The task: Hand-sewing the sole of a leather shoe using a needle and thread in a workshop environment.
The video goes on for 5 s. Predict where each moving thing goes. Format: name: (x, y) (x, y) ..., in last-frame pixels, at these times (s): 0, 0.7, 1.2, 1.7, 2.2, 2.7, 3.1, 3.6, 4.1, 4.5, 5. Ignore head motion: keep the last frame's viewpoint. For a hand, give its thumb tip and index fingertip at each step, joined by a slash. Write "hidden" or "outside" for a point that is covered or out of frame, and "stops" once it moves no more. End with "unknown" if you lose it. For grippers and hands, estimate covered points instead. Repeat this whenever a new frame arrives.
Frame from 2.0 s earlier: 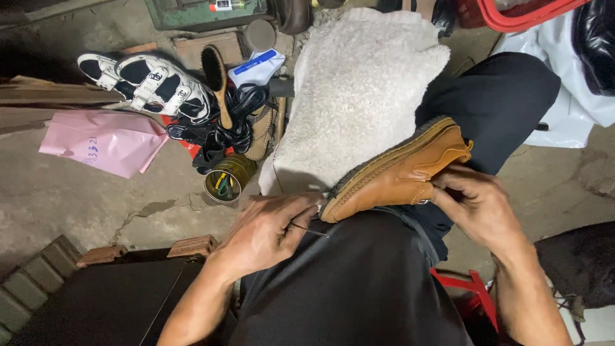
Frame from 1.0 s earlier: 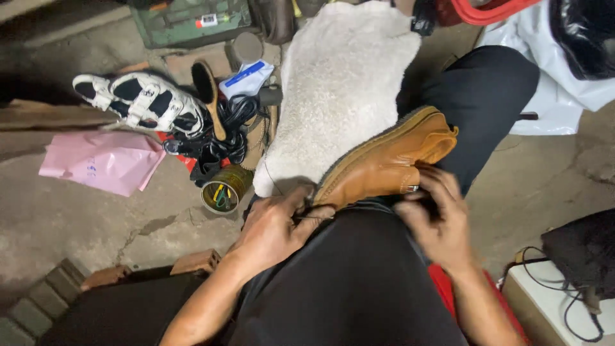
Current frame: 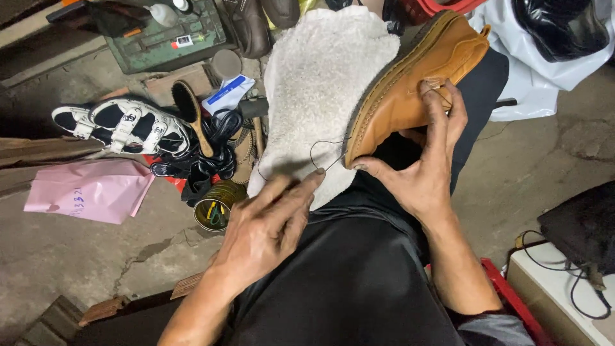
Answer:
tan leather shoe: (415, 86) (420, 82) (428, 79) (432, 70) (432, 94) (384, 180) (390, 181) (371, 177) stops
sewing awl needle: (327, 167) (327, 154) (326, 149) (333, 144) (323, 153) (292, 174) (296, 177) (283, 189) stops
left hand: (305, 204)/(317, 175) (298, 187)/(318, 161) (285, 184)/(322, 150) (294, 182)/(335, 143) (296, 176)/(323, 158) (263, 185)/(291, 172) (268, 190)/(296, 177) (260, 203)/(284, 188) (259, 203)/(285, 188) (261, 203)/(286, 188) (276, 187)/(286, 191)
right hand: (353, 169)/(425, 92) (347, 162)/(423, 88) (345, 154)/(420, 90) (343, 147)/(408, 88) (383, 170)/(425, 111) (506, 210)/(521, 205) (414, 207)/(409, 196) (407, 217)/(409, 192) (458, 207)/(456, 206) (440, 232)/(430, 226) (386, 179)/(378, 189)

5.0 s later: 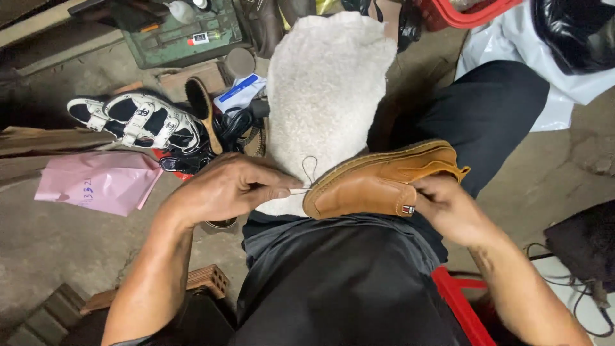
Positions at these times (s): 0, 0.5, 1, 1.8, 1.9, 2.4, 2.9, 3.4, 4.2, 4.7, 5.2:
tan leather shoe: (384, 183) (380, 179) (380, 181) (381, 178) (380, 178) (381, 177) (385, 173) (401, 172) (380, 176) stops
sewing awl needle: (296, 189) (298, 186) (312, 192) (270, 191) (265, 191) (239, 191) (267, 206) (281, 219) (189, 196) (216, 218) (288, 206)
dark sewing thread: (309, 168) (309, 168) (309, 168) (309, 168) (309, 168) (315, 176) (318, 171) (318, 179) (317, 176) (314, 174) (324, 161)
left hand: (291, 190)/(300, 194) (288, 191)/(301, 194) (293, 202)/(314, 200) (301, 200)/(309, 208) (305, 195)/(305, 202) (272, 217)/(231, 203) (292, 212)/(296, 193) (300, 224)/(298, 232) (216, 176)/(212, 171) (245, 222)/(252, 204) (304, 188)/(313, 173)
right hand: (399, 186)/(390, 195) (369, 165)/(361, 173) (372, 173)/(362, 177) (409, 189)/(401, 200) (409, 193)/(402, 203) (403, 186)/(416, 196) (393, 205)/(402, 187) (302, 220)/(325, 171) (407, 220)/(411, 220) (476, 204)/(482, 218) (451, 182)/(428, 178)

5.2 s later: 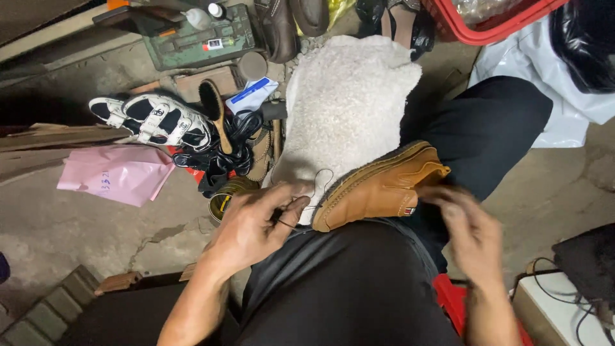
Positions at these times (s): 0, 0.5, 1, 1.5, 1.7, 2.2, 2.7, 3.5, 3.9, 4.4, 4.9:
tan leather shoe: (380, 187) (451, 187) (463, 193) (425, 197) (400, 198) (385, 195) (384, 194) (382, 195) (391, 190) (394, 187) (394, 180)
sewing awl needle: (284, 221) (298, 234) (332, 241) (294, 211) (154, 218) (234, 218) (285, 217) (272, 240) (285, 236) (300, 246) (304, 241)
dark sewing thread: (321, 181) (318, 181) (343, 196) (337, 195) (282, 205) (302, 188) (302, 201) (274, 188) (274, 181) (277, 186) (282, 190)
left hand: (301, 205)/(310, 191) (308, 205)/(318, 183) (319, 193)/(337, 178) (313, 210)/(328, 172) (199, 211)/(191, 187) (74, 171)/(73, 167) (285, 213)/(294, 202) (296, 238)/(294, 234) (307, 223)/(305, 218) (307, 220)/(313, 221) (330, 229)/(321, 212)
right hand: (447, 205)/(426, 198) (439, 214)/(437, 206) (449, 221)/(453, 207) (437, 213)/(434, 201) (401, 209)/(398, 219) (394, 219)/(391, 211) (410, 237)/(408, 242) (461, 214)/(451, 227) (413, 214)/(426, 214) (426, 192)/(431, 210) (407, 220)/(422, 188)

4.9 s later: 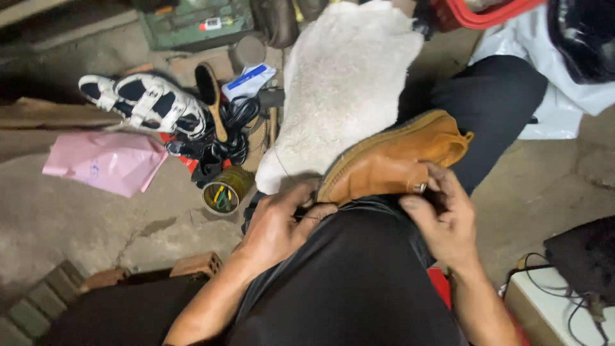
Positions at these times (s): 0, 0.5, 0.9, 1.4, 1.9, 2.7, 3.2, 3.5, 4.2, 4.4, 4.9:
tan leather shoe: (394, 161) (444, 100) (435, 101) (434, 100) (432, 103) (438, 86) (435, 85) (399, 148) (401, 149) (399, 148) (393, 144)
sewing awl needle: (304, 215) (307, 158) (338, 156) (343, 152) (341, 150) (349, 134) (354, 135) (310, 143) (311, 142) (307, 143) (305, 150)
dark sewing thread: (281, 163) (323, 147) (298, 139) stops
left hand: (331, 202)/(322, 186) (308, 163)/(317, 134) (307, 185)/(326, 157) (310, 183)/(335, 155) (296, 190)/(332, 153) (288, 176)/(350, 136) (327, 156)/(357, 134) (281, 158)/(306, 146) (287, 155)/(307, 140) (286, 155)/(298, 147) (279, 161)/(307, 150)
right hand: (409, 196)/(425, 163) (366, 161)/(451, 94) (366, 162)/(443, 92) (365, 161)/(440, 89) (357, 157)/(437, 88) (353, 139)/(429, 74) (350, 142)/(423, 76) (468, 192)/(485, 163) (461, 217)/(450, 208) (522, 238)/(502, 231) (429, 178)/(419, 158)

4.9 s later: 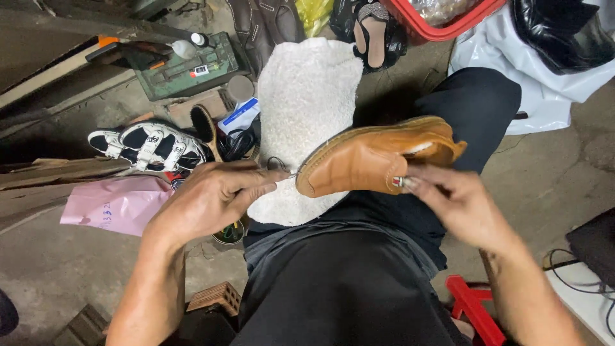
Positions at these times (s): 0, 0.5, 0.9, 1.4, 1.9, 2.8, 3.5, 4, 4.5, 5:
tan leather shoe: (377, 159) (367, 155) (358, 189) (361, 193) (367, 193) (369, 193) (362, 196) (360, 201) (365, 198) (351, 194)
sewing awl needle: (286, 177) (284, 175) (279, 195) (284, 197) (294, 196) (286, 194) (275, 199) (251, 193) (266, 214) (252, 215)
left hand: (264, 190)/(288, 176) (261, 180)/(283, 180) (257, 204)/(278, 198) (266, 204)/(285, 202) (276, 208)/(292, 211) (280, 192)/(276, 200) (283, 202)/(263, 207) (276, 204)/(232, 213) (297, 230)/(263, 215) (279, 215)/(276, 196)
right hand: (411, 188)/(400, 170) (355, 158)/(323, 158) (342, 202)/(322, 190) (346, 195)/(335, 183) (353, 187)/(344, 180) (385, 213)/(385, 218) (380, 217)/(376, 224) (374, 229)/(370, 231) (380, 210)/(383, 209) (371, 223)/(379, 202)

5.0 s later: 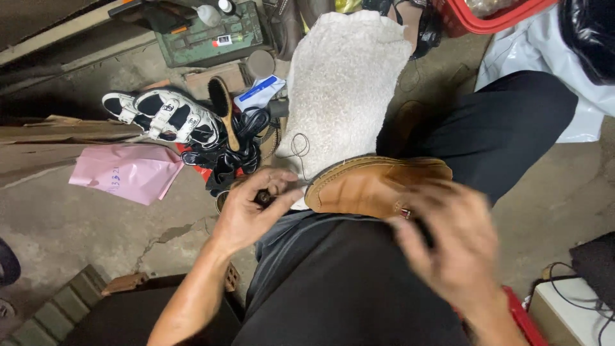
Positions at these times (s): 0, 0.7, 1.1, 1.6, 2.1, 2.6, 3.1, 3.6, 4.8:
tan leather shoe: (377, 186) (399, 189) (386, 190) (389, 192) (392, 193) (393, 196) (399, 194) (390, 192) (383, 193)
sewing awl needle: (269, 196) (57, 273) (116, 229) (311, 200) (311, 200) (277, 202) (287, 225) (298, 186) (294, 199)
dark sewing thread: (300, 147) (304, 151) (297, 155) (302, 149) (301, 150) (315, 178) (314, 177) (310, 163) (333, 101)
left hand: (297, 199)/(294, 180) (128, 259)/(135, 246) (175, 200)/(171, 221) (326, 209)/(306, 194) (321, 211)/(302, 193) (310, 195)/(302, 184) (312, 215)/(304, 215) (293, 189)/(291, 184) (301, 183)/(316, 153)
right hand: (394, 219)/(405, 199) (313, 201)/(334, 169) (480, 213)/(481, 205) (456, 250)/(448, 260) (449, 240)/(458, 270) (577, 211)/(605, 224) (322, 207)/(335, 162) (323, 178)/(327, 177) (428, 214)/(421, 205)

